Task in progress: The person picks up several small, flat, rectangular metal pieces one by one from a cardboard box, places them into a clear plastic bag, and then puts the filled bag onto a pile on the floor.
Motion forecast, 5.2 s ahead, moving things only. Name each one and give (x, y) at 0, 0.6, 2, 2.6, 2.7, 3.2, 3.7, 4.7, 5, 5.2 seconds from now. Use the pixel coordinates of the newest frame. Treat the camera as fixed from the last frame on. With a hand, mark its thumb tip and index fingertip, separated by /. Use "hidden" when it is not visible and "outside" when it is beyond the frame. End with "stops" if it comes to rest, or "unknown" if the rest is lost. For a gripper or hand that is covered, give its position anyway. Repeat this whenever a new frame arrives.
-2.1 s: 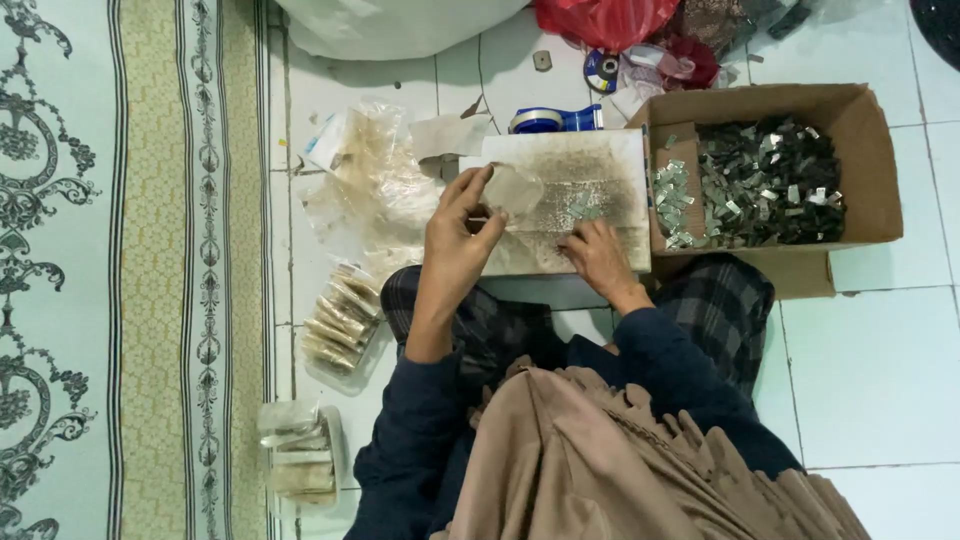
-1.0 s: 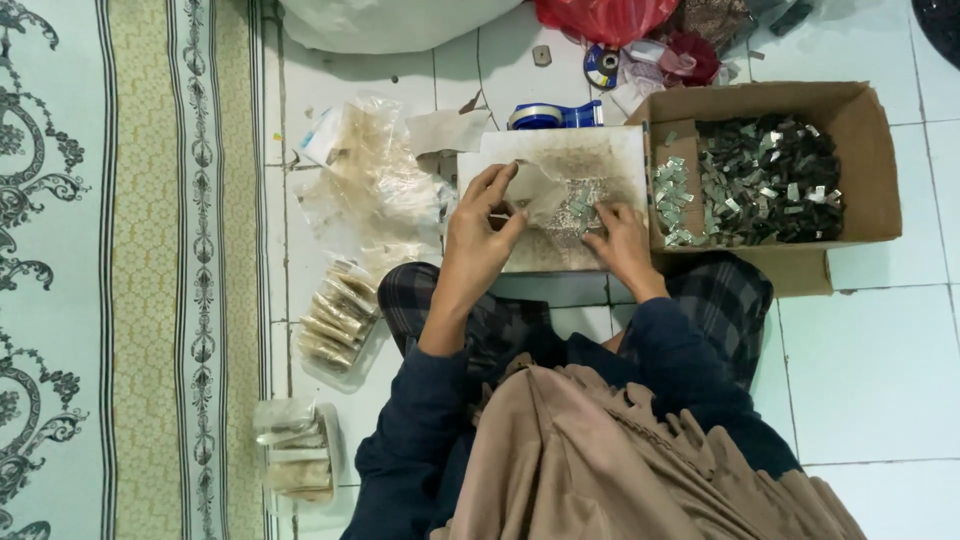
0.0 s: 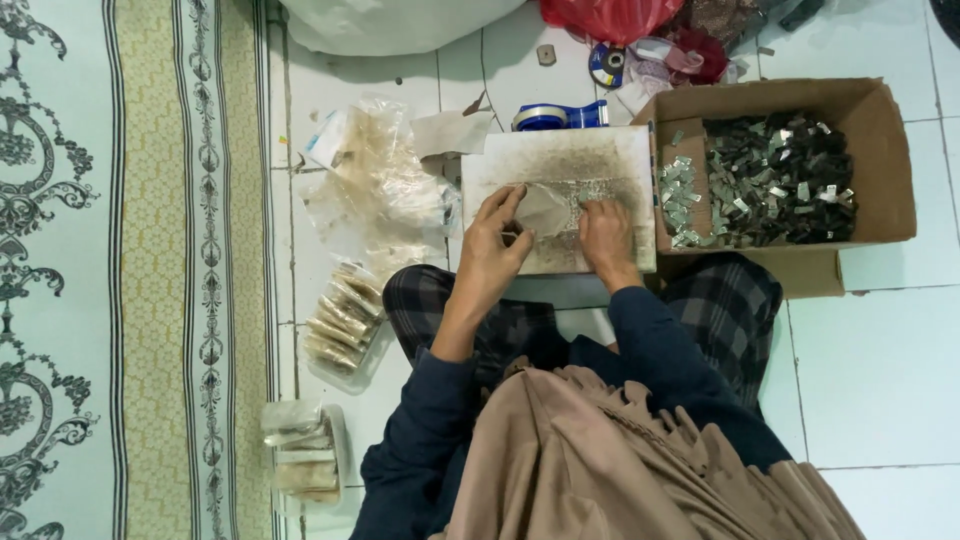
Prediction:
small clear plastic bag: (546, 210) (556, 201) (548, 208) (538, 203) (540, 198) (545, 205) (528, 200) (499, 190) (494, 190) (464, 199)
small heap of flat metal pieces: (588, 213) (567, 181) hidden hidden hidden hidden hidden hidden hidden hidden
left hand: (528, 231)/(521, 184) (546, 221)/(540, 178) (528, 230)/(521, 184) (520, 223)/(513, 180) (524, 220)/(515, 174) (531, 225)/(521, 179) (514, 219)/(502, 172) (486, 209)/(471, 163) (476, 213)/(459, 167) (438, 213)/(423, 172)
right hand: (585, 213)/(583, 206) (577, 181)/(572, 167) (576, 197)/(571, 178) (593, 219)/(587, 201) (597, 235)/(597, 215) (601, 219)/(600, 212) (569, 168)/(565, 160) (526, 181)/(512, 160) (492, 212)/(494, 195) (503, 215)/(504, 210)

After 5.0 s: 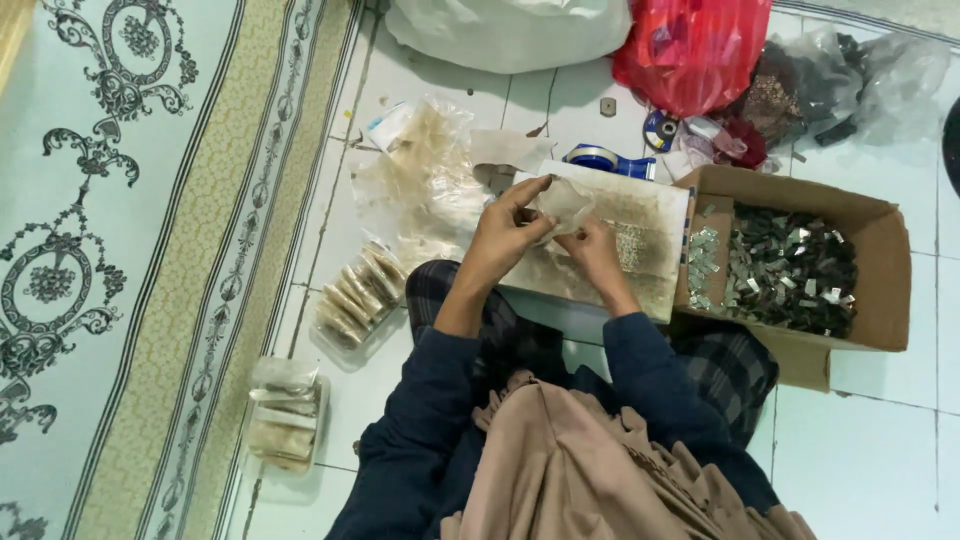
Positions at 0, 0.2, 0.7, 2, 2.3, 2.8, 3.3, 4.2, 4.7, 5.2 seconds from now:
small clear plastic bag: (564, 206) (537, 206) (542, 222) (573, 281) (573, 284) (575, 285) (578, 268) (578, 260) stops
left hand: (552, 219)/(547, 175) (517, 209)/(512, 170) (504, 215)/(494, 183) (562, 350)/(572, 320) (557, 280)/(560, 260) (581, 290)/(588, 256) (539, 307)/(567, 273) (568, 298)/(581, 282) (544, 292)/(568, 266) (560, 278)/(564, 269)
right hand: (550, 226)/(555, 212) (564, 230)/(565, 227) (584, 243)/(583, 237) (597, 279)/(573, 250) (605, 311)/(581, 272) (582, 322)/(576, 295) (588, 297)/(588, 295) (593, 275)/(598, 273) (587, 276)/(589, 260) (585, 274)/(582, 270)

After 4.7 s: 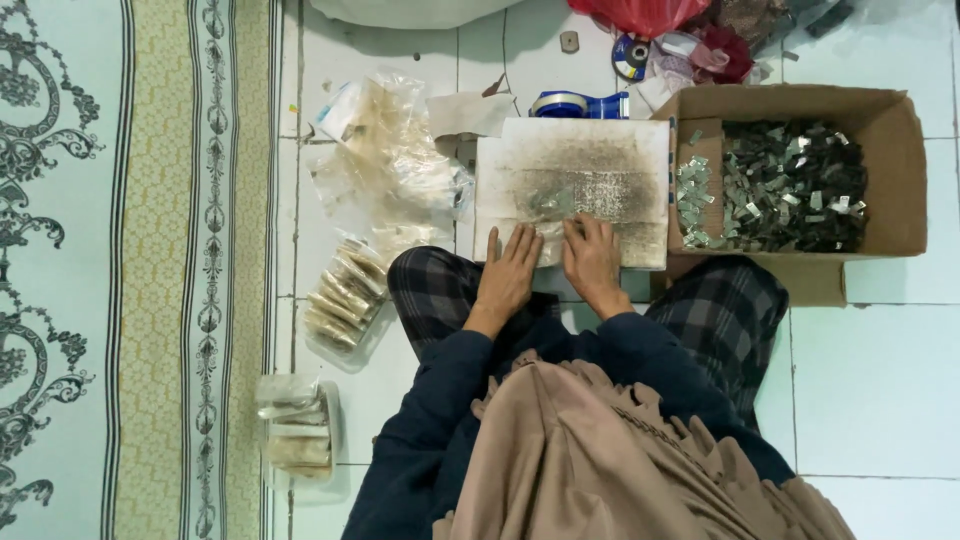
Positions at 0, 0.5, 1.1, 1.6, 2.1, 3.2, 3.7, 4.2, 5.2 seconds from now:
small clear plastic bag: (550, 225) (549, 226) (551, 218) (549, 216) (546, 216) (548, 207) stops
left hand: (524, 265)/(543, 234) (537, 248)/(541, 236) (535, 230)/(536, 233) (533, 236)/(531, 232) (525, 223)/(530, 222) (526, 208)/(541, 207) stops
right hand: (565, 240)/(564, 223) (563, 239)/(560, 234) (565, 226)/(565, 226) (565, 231)/(568, 230) (566, 226)/(565, 221) (571, 205)/(581, 203) (623, 99)/(621, 95) (610, 100)/(613, 98) (635, 97)/(637, 81)

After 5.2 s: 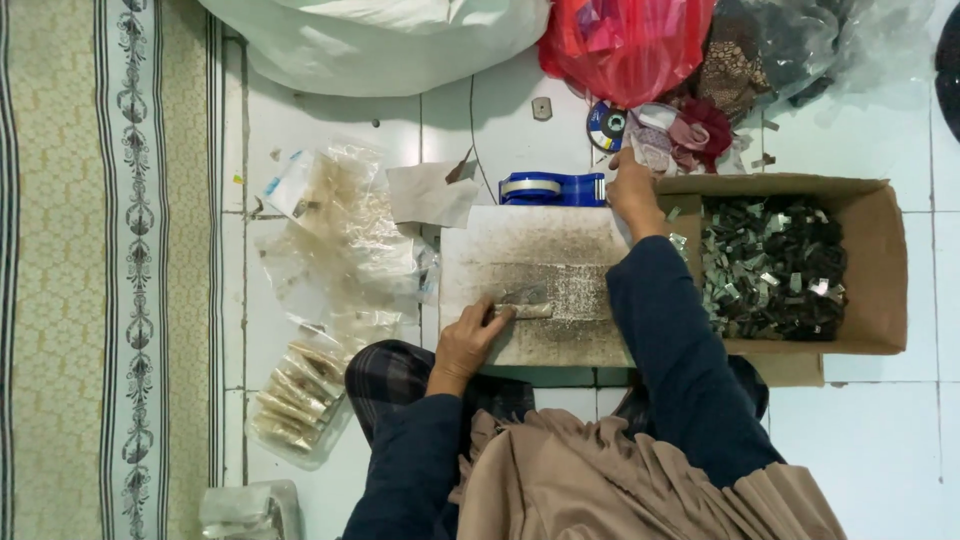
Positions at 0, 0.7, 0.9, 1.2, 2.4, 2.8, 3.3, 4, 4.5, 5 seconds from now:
small clear plastic bag: (523, 310) (528, 310) (530, 307) (524, 305) (522, 304) (390, 357) (310, 389) (303, 395) stops
sheet of white tissue paper: (432, 195) (432, 195) (432, 195) (432, 195) (432, 195) (432, 195) (432, 195) (437, 209) (418, 317) (422, 304)
strip of clear tape: (607, 186) (593, 194) (522, 263) (497, 290) hidden hidden hidden hidden hidden hidden
left hand: (495, 313)/(509, 312) (497, 314)/(510, 314) (497, 309)/(511, 311) (500, 312)/(502, 318) (470, 329)/(472, 313) (379, 401)/(355, 383) (282, 441)/(246, 441) (410, 331)/(412, 313) (378, 317)/(411, 288) (448, 311)/(438, 276)
right hand: (613, 183)/(615, 168) (593, 206)/(597, 175) (542, 290)/(515, 244) (525, 292)/(488, 270) (523, 323)/(535, 301) (381, 390)/(389, 362) (322, 432)/(306, 417) (467, 232)/(455, 216) (404, 320)/(406, 279) (406, 300)/(410, 263)

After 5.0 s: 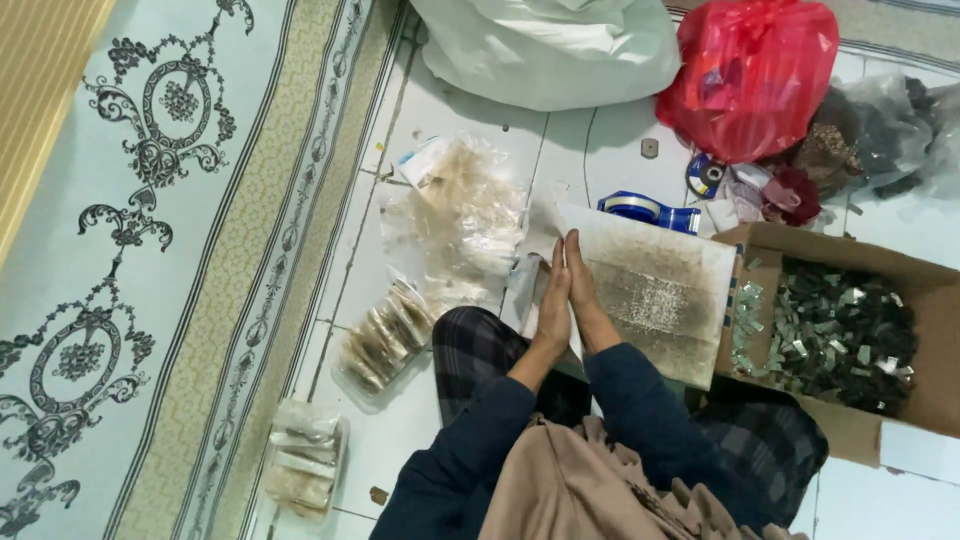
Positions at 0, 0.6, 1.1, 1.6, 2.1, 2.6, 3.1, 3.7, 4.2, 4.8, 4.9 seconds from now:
sheet of white tissue paper: (549, 255) (538, 226) (543, 215) (577, 167) stops
few flat rectangular metal pieces: hidden hidden hidden hidden hidden hidden (747, 302) (767, 321) (781, 328) (789, 329) (791, 329)
left hand: (568, 267)/(559, 241) (544, 217)/(538, 195) (514, 176)/(516, 160) (599, 196)/(597, 181) (772, 294)/(796, 285) (707, 307)/(714, 289) (748, 299)/(746, 296) (775, 315)/(769, 312) (777, 322)/(774, 317) (791, 330)/(800, 324) (795, 332)/(802, 326)
right hand: (545, 242)/(544, 222) (554, 205)/(530, 207) (592, 232)/(561, 222) (671, 350)/(655, 335) (781, 321)/(785, 309) (745, 323)/(745, 304) (766, 311)/(765, 302) (795, 323)/(793, 310) (807, 332)/(823, 317) (813, 332)/(814, 321) (811, 333)/(812, 321)

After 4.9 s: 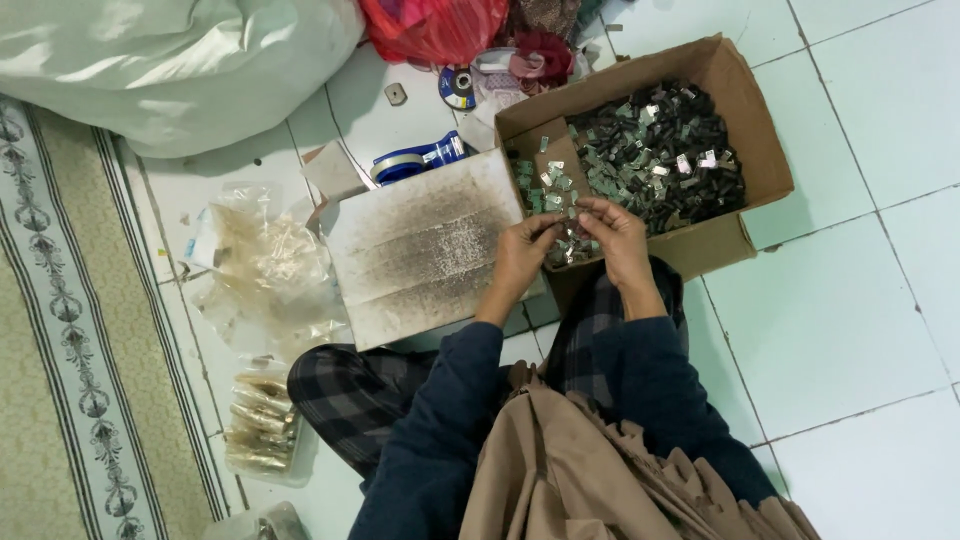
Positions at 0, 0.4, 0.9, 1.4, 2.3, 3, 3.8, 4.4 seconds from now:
few flat rectangular metal pieces: (570, 218) (536, 229) (427, 251) (414, 255) stops
few flat rectangular metal pieces: hidden hidden hidden hidden hidden (565, 204) (564, 203) (487, 229)
left hand: (558, 227)/(564, 216) (528, 233)/(531, 221) (417, 265)/(416, 238) (560, 236)/(573, 216) (551, 248)/(554, 250) (559, 210)/(559, 207) (560, 210)/(560, 205) (481, 232)/(484, 224)
right hand: (581, 215)/(580, 201) (540, 220)/(538, 205) (430, 241)/(419, 233) (571, 217)/(572, 207) (579, 237)/(573, 246) (589, 205)/(589, 179) (576, 217)/(576, 181) (498, 232)/(489, 202)

